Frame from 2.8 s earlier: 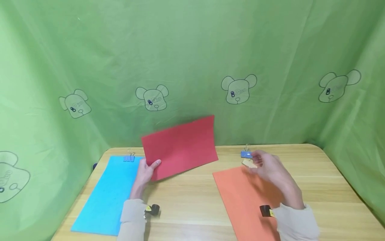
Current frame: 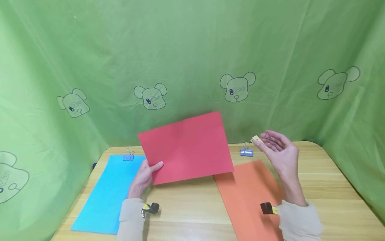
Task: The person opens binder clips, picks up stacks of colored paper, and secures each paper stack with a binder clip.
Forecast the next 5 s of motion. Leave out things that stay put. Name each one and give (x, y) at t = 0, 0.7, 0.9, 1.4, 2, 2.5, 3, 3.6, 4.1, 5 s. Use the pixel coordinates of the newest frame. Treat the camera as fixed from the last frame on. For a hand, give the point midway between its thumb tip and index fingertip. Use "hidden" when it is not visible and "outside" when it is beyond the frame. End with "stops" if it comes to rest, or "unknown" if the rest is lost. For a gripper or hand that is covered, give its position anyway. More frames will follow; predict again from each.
red paper stack: (188, 149) (189, 151) (190, 152) (192, 152) (197, 152) (198, 151) (200, 150) stops
yellow binder clip: (257, 141) (252, 153) (251, 154) (251, 146) (254, 143) (254, 143) (251, 144) (247, 144) (246, 144) (240, 144)
left hand: (174, 160) (175, 161) (175, 161) (177, 162) (182, 161) (183, 161) stops
right hand: (268, 137) (265, 144) (264, 147) (266, 141) (271, 137) (272, 137) (269, 138) (265, 139) (264, 139) (258, 139)

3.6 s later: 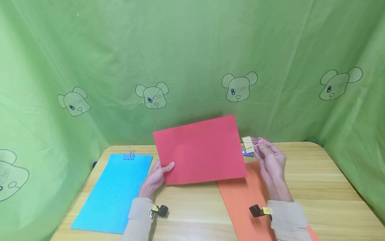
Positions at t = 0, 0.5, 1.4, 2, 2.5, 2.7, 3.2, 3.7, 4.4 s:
red paper stack: (202, 151) (202, 152) (202, 151) (203, 151) (203, 152) (203, 152) (202, 151) (203, 159) (200, 184)
yellow binder clip: (248, 144) (247, 144) (242, 144) (240, 145) (239, 145) (240, 144) (237, 144) (236, 145) (226, 156)
left hand: (185, 161) (185, 161) (186, 160) (186, 160) (186, 161) (186, 161) (186, 161) (183, 161) (182, 168)
right hand: (267, 139) (266, 139) (260, 139) (257, 140) (257, 140) (257, 139) (256, 139) (253, 140) (241, 148)

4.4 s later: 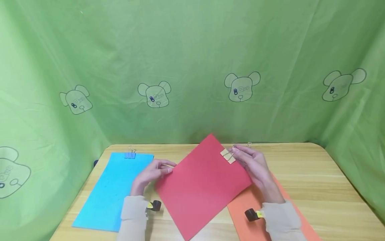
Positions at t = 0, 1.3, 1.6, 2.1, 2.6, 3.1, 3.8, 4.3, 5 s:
red paper stack: (202, 184) (195, 202) (194, 202) (190, 199) (185, 197) (182, 191) stops
yellow binder clip: (228, 156) (210, 170) (209, 170) (202, 166) (193, 161) (184, 153) stops
blue binder clip: (249, 153) (249, 153) (249, 153) (249, 153) (249, 153) (249, 153) (247, 152) (247, 151) (258, 148)
left hand: (184, 167) (195, 169) (194, 169) (190, 167) (182, 165) (174, 160) (169, 157) (169, 155) (174, 156)
right hand: (243, 148) (222, 160) (222, 160) (229, 152) (245, 140) (256, 141) (257, 144) (259, 144) (269, 140)

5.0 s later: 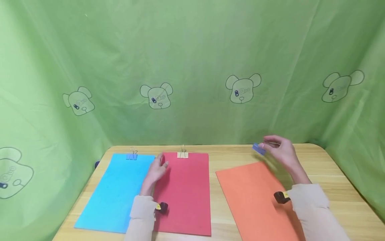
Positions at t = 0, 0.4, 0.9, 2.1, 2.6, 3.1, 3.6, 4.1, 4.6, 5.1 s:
blue binder clip: (259, 149) (270, 153) (278, 158) (295, 170) (291, 171) (291, 171) (293, 170) (293, 169) (293, 168) (296, 168)
left hand: (175, 156) (177, 155) (193, 156) (243, 174) (250, 181) (250, 180) (249, 174) (245, 175) stops
right hand: (270, 141) (280, 146) (288, 154) (303, 165) (301, 166) (301, 166) (303, 164) (304, 164) (304, 163) (308, 163)

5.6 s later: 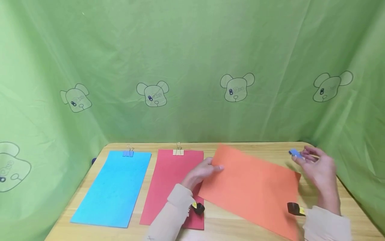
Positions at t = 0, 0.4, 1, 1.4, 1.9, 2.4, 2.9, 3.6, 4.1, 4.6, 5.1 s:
blue binder clip: (295, 155) (305, 145) (295, 148) (281, 154) (272, 165) (271, 170) (270, 170) (272, 163) (273, 162) (274, 160) (278, 155)
orange paper stack: (250, 189) (238, 168) (206, 145) (196, 146) (194, 145) stops
left hand: (233, 166) (217, 154) (188, 144) (180, 146) (181, 152) stops
right hand: (305, 151) (316, 143) (305, 146) (288, 151) (280, 160) (280, 164) (280, 163) (282, 158) (285, 159) (284, 154) (290, 150)

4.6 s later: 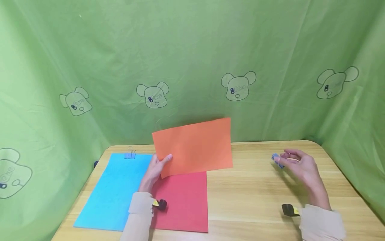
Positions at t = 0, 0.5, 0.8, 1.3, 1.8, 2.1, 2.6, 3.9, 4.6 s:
blue binder clip: (277, 159) (281, 155) (280, 155) (280, 153) (278, 151) (276, 152) (274, 149) (266, 146) (260, 146)
orange paper stack: (194, 147) (194, 148) (195, 147) (195, 150) (200, 148) (204, 150) (211, 153) (219, 155) (220, 154)
left hand: (182, 154) (182, 154) (182, 155) (183, 154) (185, 154) (188, 155) (195, 159) (201, 160) (202, 159)
right hand: (288, 153) (295, 149) (295, 150) (294, 148) (294, 146) (292, 145) (291, 144) (285, 142) (278, 142)

